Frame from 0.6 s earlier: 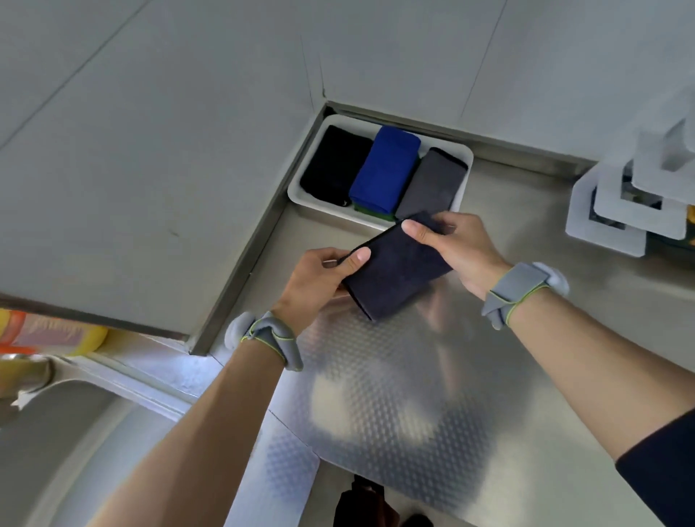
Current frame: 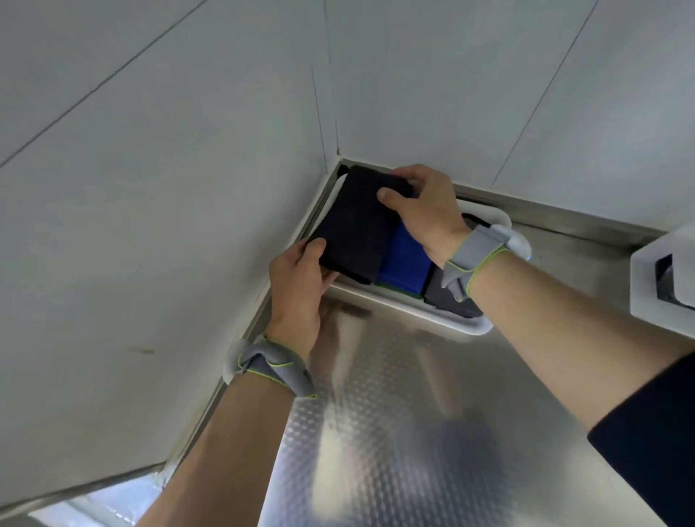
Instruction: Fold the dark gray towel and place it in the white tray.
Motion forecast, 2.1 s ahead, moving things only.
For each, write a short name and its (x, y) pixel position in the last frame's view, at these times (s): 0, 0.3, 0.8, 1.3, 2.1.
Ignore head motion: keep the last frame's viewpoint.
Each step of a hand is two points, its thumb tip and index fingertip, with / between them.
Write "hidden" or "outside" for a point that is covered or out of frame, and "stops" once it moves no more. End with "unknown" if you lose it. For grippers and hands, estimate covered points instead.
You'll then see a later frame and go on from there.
left hand: (320, 240)/(328, 237) (318, 239)/(322, 232) (318, 236)/(315, 228) (346, 250)/(334, 219) (371, 248)/(361, 215)
right hand: (381, 193)/(390, 178) (374, 193)/(378, 178) (372, 198)/(372, 186) (354, 217)/(353, 193) (382, 230)/(406, 195)

